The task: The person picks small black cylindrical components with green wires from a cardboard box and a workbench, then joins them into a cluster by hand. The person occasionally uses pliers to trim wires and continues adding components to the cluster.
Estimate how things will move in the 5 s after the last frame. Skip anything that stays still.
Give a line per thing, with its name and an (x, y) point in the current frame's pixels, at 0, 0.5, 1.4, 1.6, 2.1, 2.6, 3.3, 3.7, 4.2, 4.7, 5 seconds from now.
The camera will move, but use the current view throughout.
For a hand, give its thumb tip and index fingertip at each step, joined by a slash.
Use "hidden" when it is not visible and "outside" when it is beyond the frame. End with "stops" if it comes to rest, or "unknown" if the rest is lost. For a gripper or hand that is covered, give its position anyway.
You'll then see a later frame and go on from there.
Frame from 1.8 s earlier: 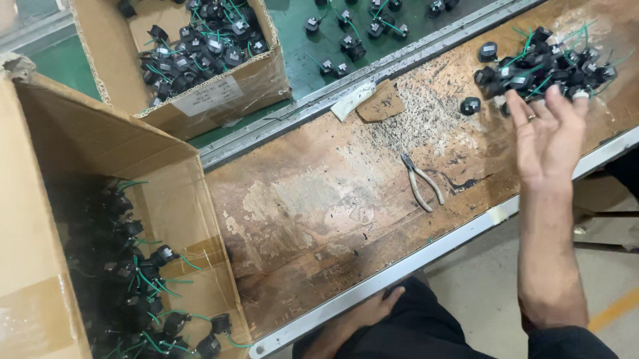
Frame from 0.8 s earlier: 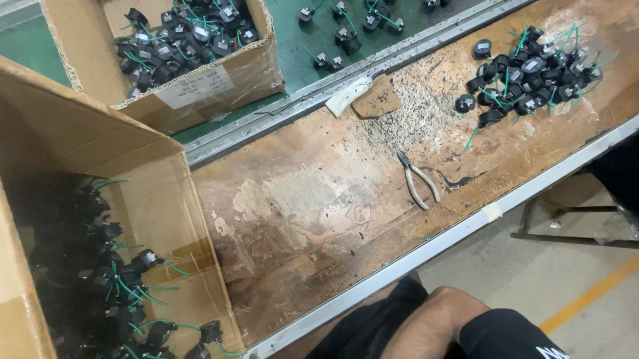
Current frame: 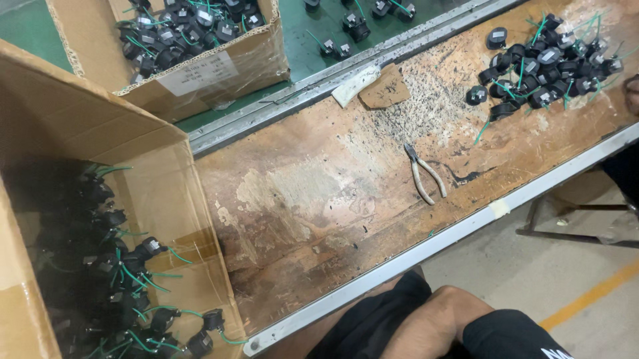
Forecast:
handful of black components with green wires: hidden hidden hidden hidden hidden hidden (154, 265) (232, 258) (285, 242) stops
left hand: (397, 268)/(393, 248) (406, 261)/(401, 241) (391, 328)/(388, 306) (334, 318)/(327, 313) (294, 299)/(287, 298) (295, 305)/(288, 306) (293, 299)/(287, 296) (328, 327)/(322, 325) outside/(321, 322) (349, 300)/(326, 279) (340, 284)/(325, 262)
right hand: (601, 62)/(611, 53) (531, 128)/(537, 113) outside/(279, 356) (193, 283)/(161, 265) (154, 302)/(108, 283) (115, 335)/(40, 310) (188, 324)/(98, 294) (237, 295)/(199, 290) (364, 263)/(360, 217) (368, 285)/(367, 258) (374, 260)/(379, 241)

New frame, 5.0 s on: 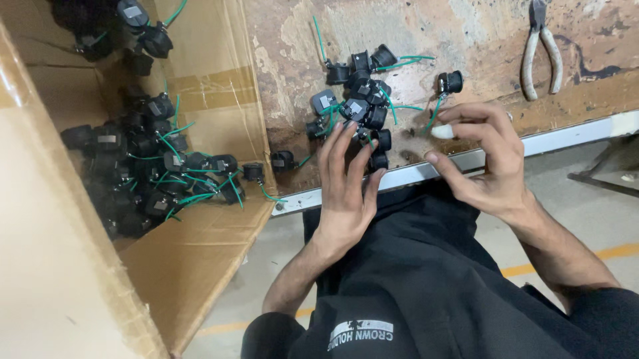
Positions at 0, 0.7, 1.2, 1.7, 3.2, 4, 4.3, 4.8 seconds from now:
black cylindrical component with green wire: (450, 82) (440, 117) (410, 153) (414, 156) (409, 156) stops
left hand: (382, 170)/(374, 141) (398, 163)/(395, 154) (406, 169)/(393, 140) (405, 171)/(397, 143) (398, 168)/(389, 144) (395, 170)/(390, 144) (401, 175)/(390, 149) (400, 172)/(389, 148)
right hand: (430, 153)/(448, 130) (432, 132)/(440, 105) (401, 172)/(416, 137) (401, 173)/(421, 140) (405, 172)/(417, 143) (407, 177)/(416, 149) (406, 180)/(418, 144) (403, 176)/(418, 142)

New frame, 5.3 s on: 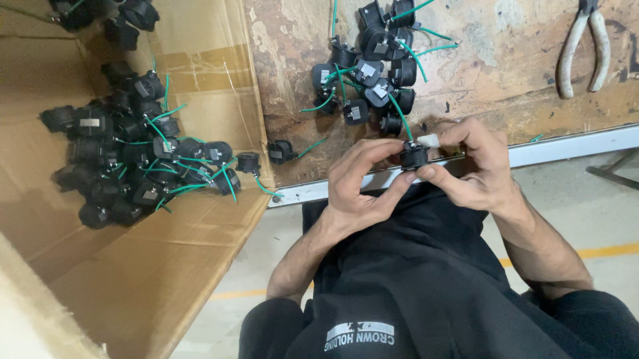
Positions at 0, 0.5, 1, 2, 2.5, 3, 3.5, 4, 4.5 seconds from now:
black cylindrical component with green wire: (414, 157) (409, 158) (418, 157) (420, 144) (452, 156) (457, 158) (466, 159) stops
black cylindrical component with green wire: (391, 124) (391, 124) (391, 124) (391, 124) (391, 126) (408, 151) (421, 150) stops
left hand: (412, 172)/(399, 144) (406, 173)/(399, 145) (405, 166)/(406, 143) (407, 162)/(398, 144) (397, 148)/(383, 117) (409, 167)/(408, 150) (409, 156)/(409, 132) (409, 156)/(410, 130) (421, 165)/(406, 133)
right hand: (421, 168)/(442, 146) (408, 180)/(430, 157) (423, 173)/(423, 140) (421, 157)/(435, 128) (440, 171)/(451, 137) (408, 172)/(427, 133) (428, 158)/(441, 132) (417, 163)/(442, 128) (436, 150)/(445, 130)

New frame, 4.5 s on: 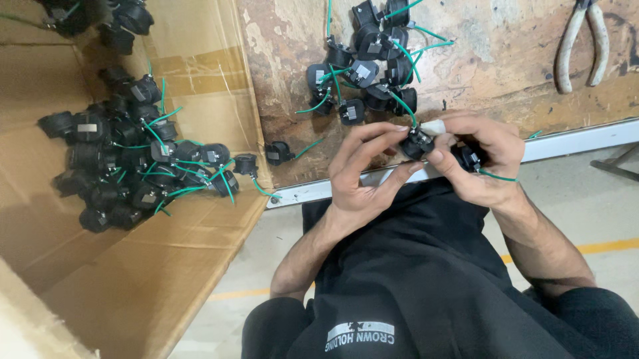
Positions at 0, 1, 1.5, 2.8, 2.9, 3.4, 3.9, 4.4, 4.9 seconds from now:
black cylindrical component with green wire: (466, 157) (463, 156) (458, 155) (449, 147) (455, 150) (461, 155) (462, 154) (459, 154) (454, 156)
black cylindrical component with green wire: (416, 144) (416, 150) (418, 145) (437, 140) (444, 138) (448, 146) (448, 146) (447, 144) (442, 147)
black cylindrical component with green wire: (404, 102) (404, 102) (404, 102) (403, 129) (415, 133) (411, 142) (408, 143) (407, 145) (412, 142)
left hand: (418, 163)/(401, 131) (415, 165)/(402, 137) (411, 161)/(409, 140) (406, 155)/(399, 152) (405, 157)/(395, 155) (410, 156)/(399, 133) (410, 158)/(396, 130) (412, 160)/(401, 133) (406, 157)/(401, 135)
right hand: (433, 147)/(442, 128) (425, 166)/(436, 133) (417, 162)/(428, 133) (408, 145)/(426, 113) (419, 146)/(435, 117) (416, 151)/(435, 132) (417, 152)/(440, 131) (407, 164)/(433, 131) (418, 153)/(432, 130)

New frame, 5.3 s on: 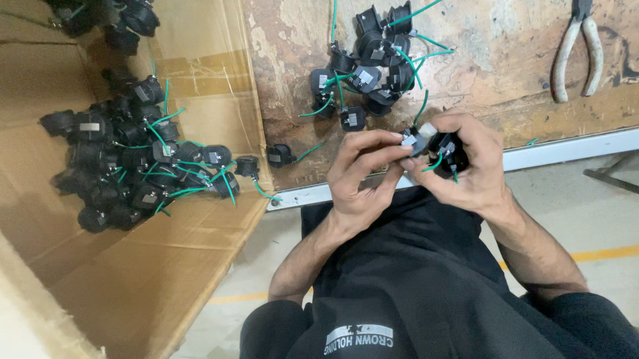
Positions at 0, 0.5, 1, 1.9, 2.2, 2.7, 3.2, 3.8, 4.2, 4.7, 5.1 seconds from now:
black cylindrical component with green wire: (454, 161) (453, 161) (453, 163) (451, 162) (453, 162) (475, 161) (487, 160) (461, 155) (467, 153) (466, 162) (467, 148)
black cylindrical component with green wire: (444, 148) (441, 149) (442, 153) (440, 153) (442, 151) (479, 153) (473, 160) (452, 153) (460, 150) (457, 156) (459, 145)
black cylindrical component with green wire: (415, 142) (410, 148) (414, 154) (416, 151) (414, 151) (482, 135) (478, 168) (448, 167) (456, 165) (468, 166) (461, 159)
black cylindrical component with green wire: (380, 102) (380, 102) (380, 102) (380, 102) (380, 102) (384, 102) (390, 126) (419, 151) (429, 144) (428, 149) (418, 146)
left hand: (406, 160)/(404, 145) (412, 163)/(396, 129) (414, 166)/(399, 131) (414, 166)/(402, 134) (406, 164)/(405, 142) (399, 144)/(391, 104) (392, 143)/(390, 117) (428, 169)/(409, 133) (415, 158)/(410, 130) (423, 165)/(412, 128) (419, 160)/(405, 129)
right hand: (409, 161)/(432, 130) (408, 166)/(428, 135) (421, 164)/(423, 140) (415, 165)/(421, 139) (404, 175)/(426, 138) (504, 156)/(464, 136) (438, 165)/(454, 154) (416, 165)/(439, 131) (426, 159)/(448, 129) (434, 161)/(429, 142) (428, 155)/(441, 124)

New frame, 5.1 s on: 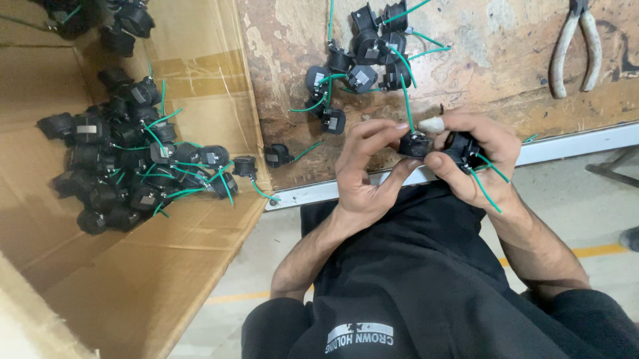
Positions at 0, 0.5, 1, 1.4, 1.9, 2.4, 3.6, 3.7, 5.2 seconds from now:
black cylindrical component with green wire: (464, 146) (460, 148) (455, 139) (449, 125) (446, 115) (455, 104) (465, 103) (465, 104) (460, 110)
black cylindrical component with green wire: (456, 143) (452, 144) (448, 136) (444, 123) (443, 112) (450, 101) (459, 100) (458, 101) (456, 106)
black cylindrical component with green wire: (458, 157) (455, 156) (452, 146) (447, 133) (444, 123) (455, 112) (469, 112) (468, 113) (466, 120)
black cylindrical component with green wire: (415, 145) (411, 142) (408, 133) (411, 122) (405, 109) (416, 100) (423, 94) (422, 95) (421, 104)
left hand: (417, 159)/(402, 128) (414, 159)/(407, 128) (410, 149)/(403, 117) (409, 140)/(404, 112) (408, 129)/(404, 98) (415, 133)/(404, 95) unknown
right hand: (425, 153)/(439, 122) (424, 152)/(434, 127) (420, 142)/(428, 120) (413, 135)/(425, 106) (408, 123)/(420, 99) (422, 106)/(426, 83) (432, 104)/(435, 83) (432, 105)/(434, 83) (428, 113)/(438, 89)

